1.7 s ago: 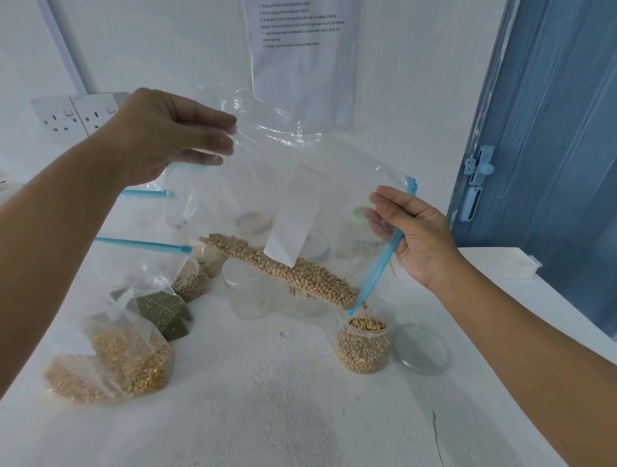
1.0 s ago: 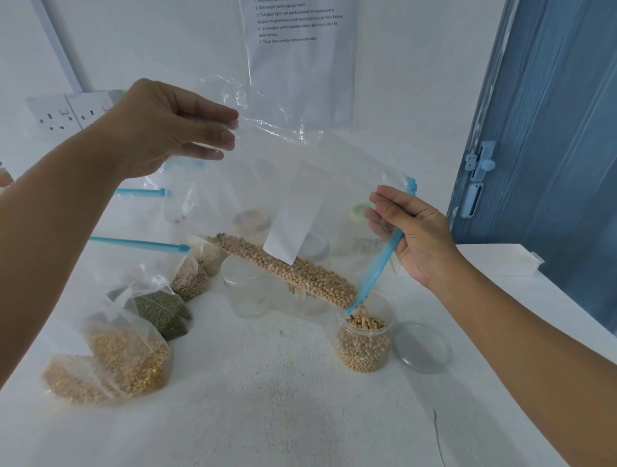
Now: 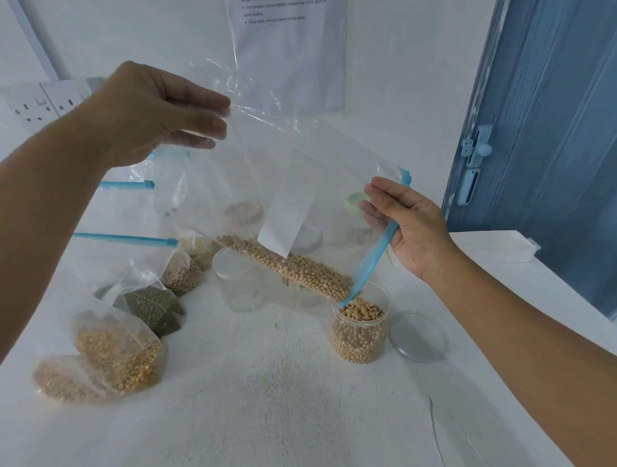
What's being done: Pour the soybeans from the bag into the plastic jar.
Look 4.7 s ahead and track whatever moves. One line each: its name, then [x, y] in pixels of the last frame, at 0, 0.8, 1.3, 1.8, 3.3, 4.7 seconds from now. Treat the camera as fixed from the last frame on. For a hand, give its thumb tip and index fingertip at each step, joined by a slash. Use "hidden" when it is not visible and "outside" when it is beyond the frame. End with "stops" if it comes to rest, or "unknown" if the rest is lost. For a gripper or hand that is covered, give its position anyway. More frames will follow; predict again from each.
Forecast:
clear zip bag with blue seal and white label: [284, 195] [286, 190] [287, 190] [289, 188] [292, 184] [306, 207]
left hand: [221, 125]/[225, 104] [224, 117]/[227, 97] [228, 117]/[231, 97] [230, 114]/[233, 92] [235, 107]/[238, 84] [214, 178]/[230, 133]
right hand: [375, 199]/[374, 184] [376, 197]/[375, 182] [379, 199]/[378, 184] [380, 200]/[379, 184] [382, 197]/[381, 181] [375, 215]/[372, 203]

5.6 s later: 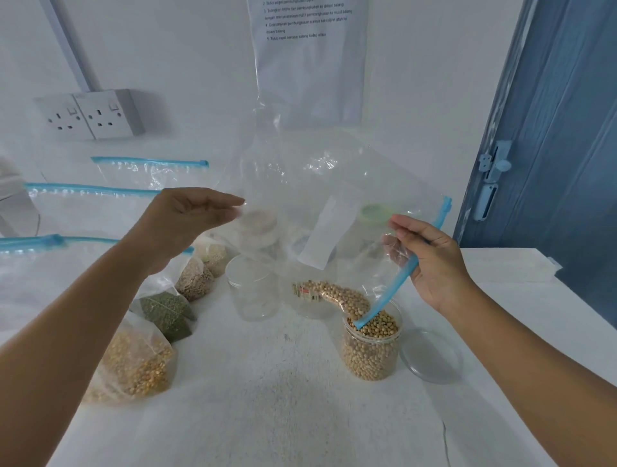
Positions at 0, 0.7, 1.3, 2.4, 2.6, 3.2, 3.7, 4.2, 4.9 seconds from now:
clear zip bag with blue seal and white label: [328, 221] [329, 224] [329, 224] [340, 239] [342, 237] [349, 246] [359, 252] [368, 253] [365, 251]
left hand: [233, 216]/[239, 200] [217, 203]/[202, 193] [216, 203]/[208, 191] [259, 245]/[264, 235] [258, 237]/[265, 228] [311, 280]/[316, 248] [341, 274]/[355, 268] [342, 279]/[361, 266] [356, 283]/[364, 274]
right hand: [400, 232]/[394, 218] [399, 233]/[396, 221] [398, 235]/[396, 223] [401, 238]/[398, 227] [399, 245]/[398, 229] [392, 276]/[386, 265] [390, 282]/[391, 264] [386, 288]/[390, 255] [381, 287]/[389, 249]

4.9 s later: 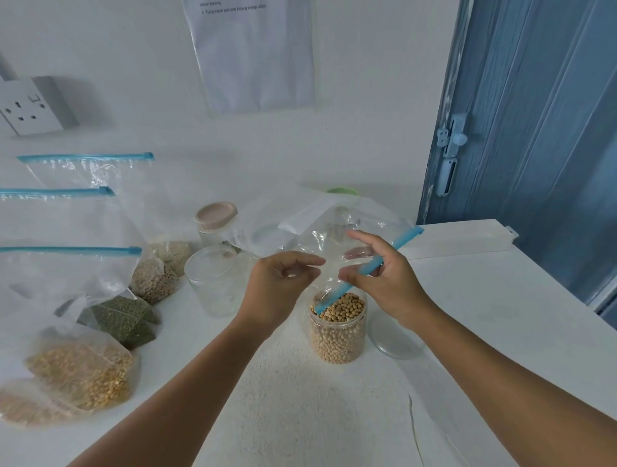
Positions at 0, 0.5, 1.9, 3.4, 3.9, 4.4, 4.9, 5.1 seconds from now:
clear zip bag with blue seal and white label: [323, 236] [323, 236] [325, 236] [298, 266] [244, 252] [238, 272] [405, 266] [490, 285]
left hand: [315, 269]/[322, 259] [315, 276]/[322, 265] [300, 264]/[312, 246] [235, 220]/[253, 218] [207, 185]/[228, 170] [190, 175]/[207, 159] [368, 191]/[374, 177] [448, 212]/[454, 202]
right hand: [342, 271]/[347, 232] [341, 271]/[350, 230] [344, 263]/[353, 225] [348, 191]/[326, 192] [331, 198]/[329, 174] [337, 203]/[330, 187] [479, 210]/[469, 193] [541, 225]/[527, 216]

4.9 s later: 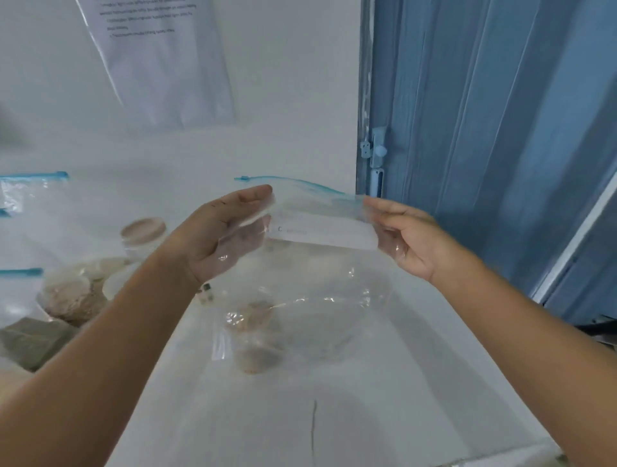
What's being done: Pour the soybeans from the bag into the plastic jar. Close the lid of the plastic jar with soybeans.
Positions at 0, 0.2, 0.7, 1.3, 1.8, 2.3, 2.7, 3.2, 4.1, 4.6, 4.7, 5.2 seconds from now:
clear zip bag with blue seal and white label: [304, 274] [395, 287] [433, 344] [424, 343] [415, 331] [410, 329] [434, 335] [430, 360] [405, 327] stops
clear plastic soybean jar: [255, 337] [255, 337] [255, 337] [255, 337] [255, 337] [255, 337] [255, 337] [255, 337] [255, 337] [255, 337] [256, 332] [267, 326]
clear round lid: [317, 339] [317, 339] [317, 339] [317, 339] [317, 339] [317, 339] [317, 339] [317, 339] [317, 339] [317, 339] [315, 339] [284, 292]
left hand: [259, 205]/[267, 191] [343, 222]/[349, 212] [362, 304]/[362, 290] [356, 275]/[349, 268] [340, 243]/[349, 245] [346, 260]/[356, 261] [426, 316]/[397, 282] [432, 370]/[401, 315] [393, 308]/[380, 297] [275, 316]/[202, 301] [280, 323]/[215, 302] [292, 328]/[245, 295]
right hand: [373, 218]/[365, 203] [438, 230]/[427, 221] [445, 281]/[430, 269] [409, 306]/[401, 284] [404, 301]/[398, 277] [399, 293]/[394, 272] [419, 298]/[409, 276] [420, 338]/[415, 299] [419, 324]/[411, 297] [329, 368]/[331, 318] [331, 378]/[330, 325] [280, 321]/[277, 266]

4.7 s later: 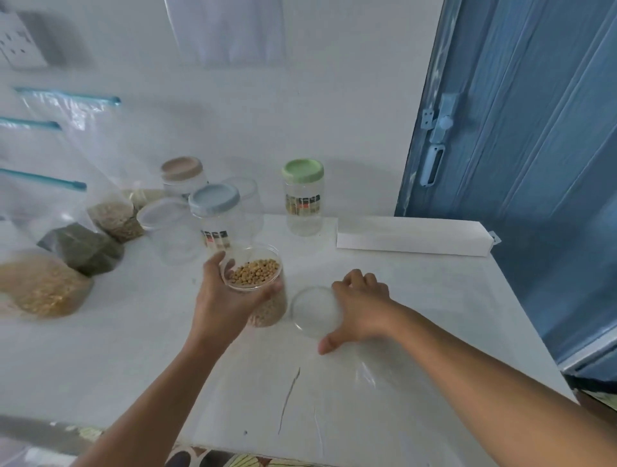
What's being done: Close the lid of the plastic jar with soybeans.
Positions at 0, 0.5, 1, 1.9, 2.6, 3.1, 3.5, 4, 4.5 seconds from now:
clear plastic soybean jar: [258, 288] [269, 286] [284, 289] stops
clear round lid: [317, 311] [291, 257] [275, 263] [276, 263] [278, 264] [280, 263] [280, 262] [278, 261] [278, 247]
left hand: [279, 286]/[225, 250] [288, 294]/[255, 250] [287, 305]/[268, 255] stops
right hand: [319, 353]/[337, 302] [276, 284]/[290, 229] [261, 291]/[258, 233] [248, 245]/[300, 255] [256, 290]/[287, 242] [271, 294]/[275, 237] [271, 296]/[275, 239] [267, 298]/[270, 231] [290, 275]/[252, 225]

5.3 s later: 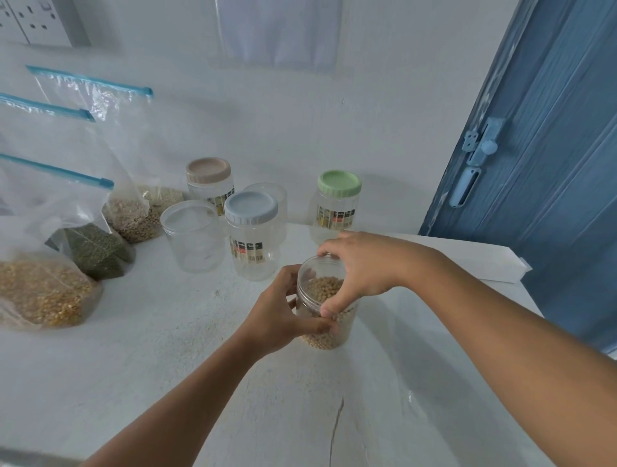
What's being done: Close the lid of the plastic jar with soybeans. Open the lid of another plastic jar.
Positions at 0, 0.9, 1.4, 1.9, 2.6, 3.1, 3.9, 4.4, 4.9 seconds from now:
clear plastic soybean jar: [326, 312] [327, 312] [327, 314] [327, 313] [329, 315] [330, 314] [324, 259] [313, 270] [313, 270]
clear round lid: [325, 278] [328, 282] [327, 283] [328, 283] [331, 283] [332, 282] [326, 239] [331, 235] [331, 235]
labeled plastic jar with blue lid: [254, 235] [254, 235] [254, 235] [254, 235] [254, 235] [254, 235] [254, 235] [248, 233] [257, 248]
left hand: [332, 327]/[313, 272] [331, 328]/[314, 274] [330, 328]/[314, 274] [330, 327]/[313, 272] [334, 329]/[314, 272] [331, 330]/[314, 274] [259, 278]/[239, 251] [269, 240]/[232, 205] [277, 254]/[249, 211]
right hand: [321, 315]/[317, 253] [320, 258]/[360, 270] [302, 292]/[340, 257] [307, 305]/[336, 252] [322, 319]/[335, 254] [319, 315]/[339, 259] [304, 251]/[341, 224] [253, 219]/[263, 193] [248, 238]/[266, 212]

